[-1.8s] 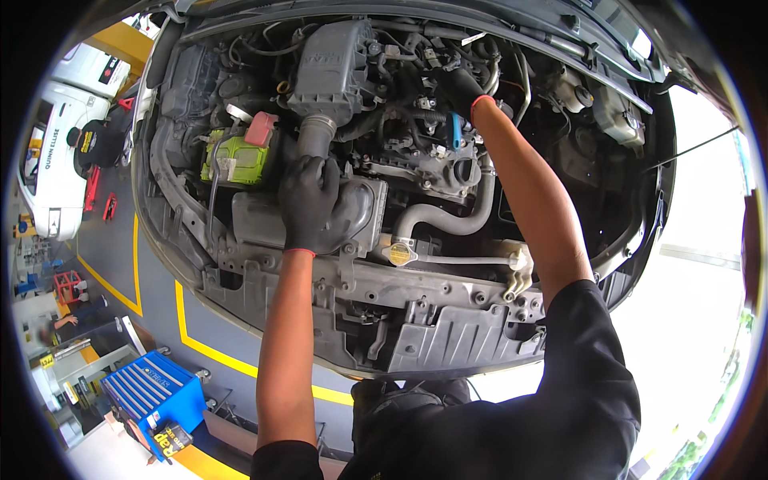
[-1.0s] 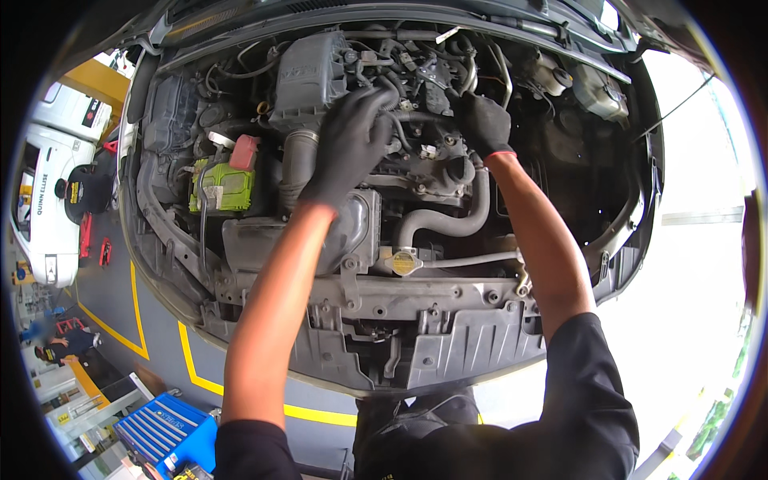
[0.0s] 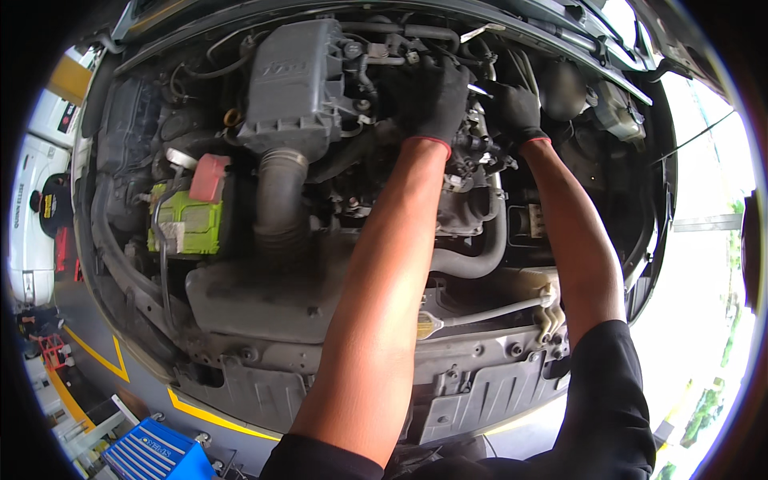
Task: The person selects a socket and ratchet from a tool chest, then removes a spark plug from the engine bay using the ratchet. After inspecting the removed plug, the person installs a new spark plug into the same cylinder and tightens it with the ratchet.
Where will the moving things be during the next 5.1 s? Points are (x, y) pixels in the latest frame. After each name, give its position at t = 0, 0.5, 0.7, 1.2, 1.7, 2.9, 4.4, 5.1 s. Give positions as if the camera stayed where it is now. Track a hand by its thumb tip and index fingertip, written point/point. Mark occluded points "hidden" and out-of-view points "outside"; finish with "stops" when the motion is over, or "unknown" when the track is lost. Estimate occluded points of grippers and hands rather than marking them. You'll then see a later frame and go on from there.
blue-handled ratchet: (482, 91) (466, 92) (446, 120) (469, 113) (491, 106) hidden (467, 395) (476, 393)
left hand: (452, 82)/(451, 70) (413, 89)/(424, 64) (414, 89)/(419, 69) (420, 88)/(417, 73) (410, 88)/(412, 74) (399, 91)/(392, 66) (414, 82)/(406, 72) (442, 86)/(434, 71)
right hand: (478, 96)/(478, 88) (474, 103)/(465, 95) (446, 109)/(439, 101) (430, 93)/(424, 86) (416, 92)/(409, 86) (442, 72)/(415, 51) (474, 382)/(484, 367) (490, 374)/(497, 367)

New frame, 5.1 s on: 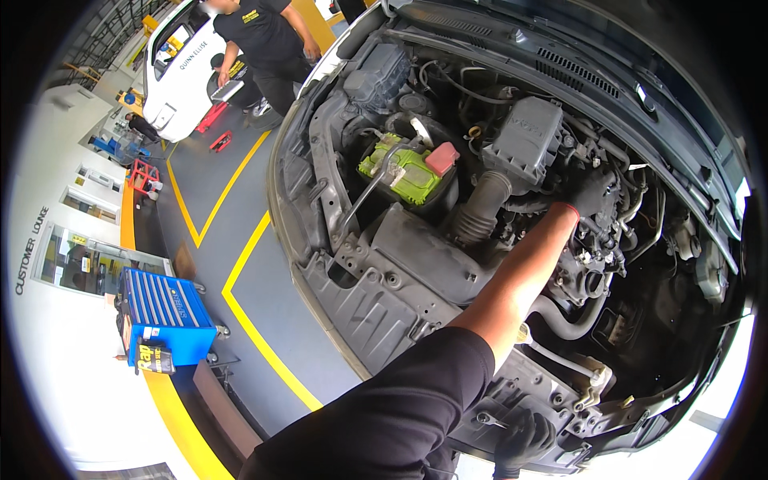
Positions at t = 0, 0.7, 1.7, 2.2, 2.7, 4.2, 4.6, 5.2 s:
left hand: (608, 197)/(608, 183) (602, 191)/(597, 172) (602, 197)/(602, 179) (600, 195)/(598, 180) (595, 184)/(596, 167) (599, 193)/(600, 174) stops

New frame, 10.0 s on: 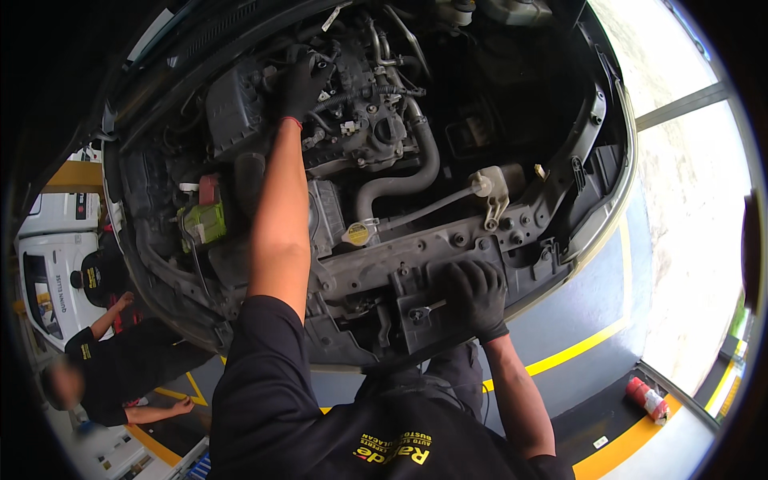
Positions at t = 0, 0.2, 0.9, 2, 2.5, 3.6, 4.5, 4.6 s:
blue-handled ratchet: (442, 304) (440, 304) (440, 300) (440, 301) (441, 302) (456, 296) stops
left hand: (326, 65)/(316, 55) (317, 68)/(310, 58) (324, 62)/(318, 52) (325, 66)/(314, 52) (329, 69)/(321, 62) (226, 287)/(217, 288) (231, 293)/(224, 293) (230, 292)/(223, 292)
right hand: (451, 289)/(452, 265) (449, 290)/(451, 266) (449, 287)/(451, 262) (451, 286)/(452, 260) (453, 287)/(453, 260) (316, 51)/(318, 31) (335, 70)/(325, 55) (331, 69)/(322, 53)

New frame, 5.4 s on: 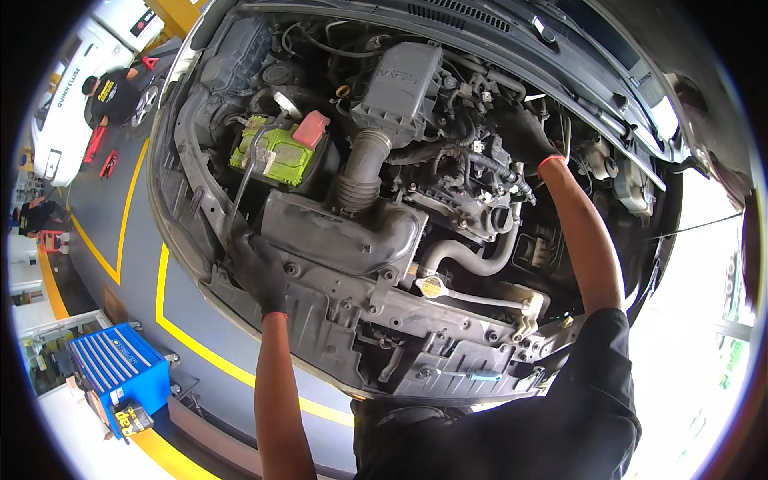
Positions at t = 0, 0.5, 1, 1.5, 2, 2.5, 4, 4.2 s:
spark plug socket with extension bar: hidden hidden hidden hidden hidden hidden (437, 445) (391, 473)
used spark plug: hidden hidden hidden hidden hidden hidden (422, 403) (395, 450)
left hand: (255, 238)/(243, 233) (253, 240)/(242, 234) (253, 240)/(242, 234) (254, 240)/(240, 230) (254, 239)/(241, 229) (254, 237)/(244, 234) outside/(433, 452) outside
right hand: (491, 126)/(491, 119) (495, 122)/(491, 111) (492, 122)/(491, 112) (489, 121)/(491, 110) (491, 124)/(492, 106) (488, 115)/(491, 109) (441, 428)/(433, 430) (390, 454)/(385, 460)

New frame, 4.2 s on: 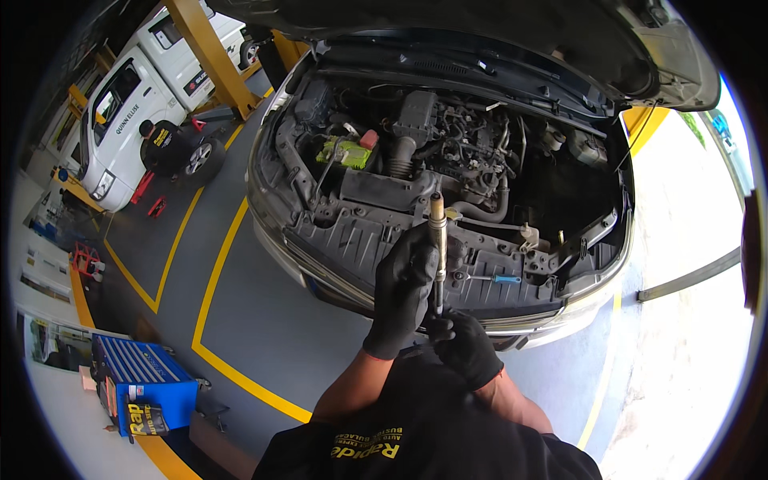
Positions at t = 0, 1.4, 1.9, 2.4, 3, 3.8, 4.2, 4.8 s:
spark plug socket with extension bar: (439, 269) (426, 312) (448, 322) (452, 326) stops
used spark plug: (437, 210) (476, 271) (496, 273) (499, 289) (490, 285) (492, 296) stops
left hand: (428, 248)/(435, 224) (426, 321)/(428, 308) (451, 328)/(449, 306) (457, 331)/(454, 309) (455, 334)/(455, 312) (454, 333)/(458, 318) (454, 337)/(458, 317) (452, 340)/(455, 315)
right hand: (438, 323)/(434, 324) (504, 243)/(473, 231) (491, 267)/(482, 243) (529, 276)/(476, 268) (500, 276)/(470, 268) (503, 286)/(473, 281) (517, 319)/(473, 294) (503, 310)/(467, 292)

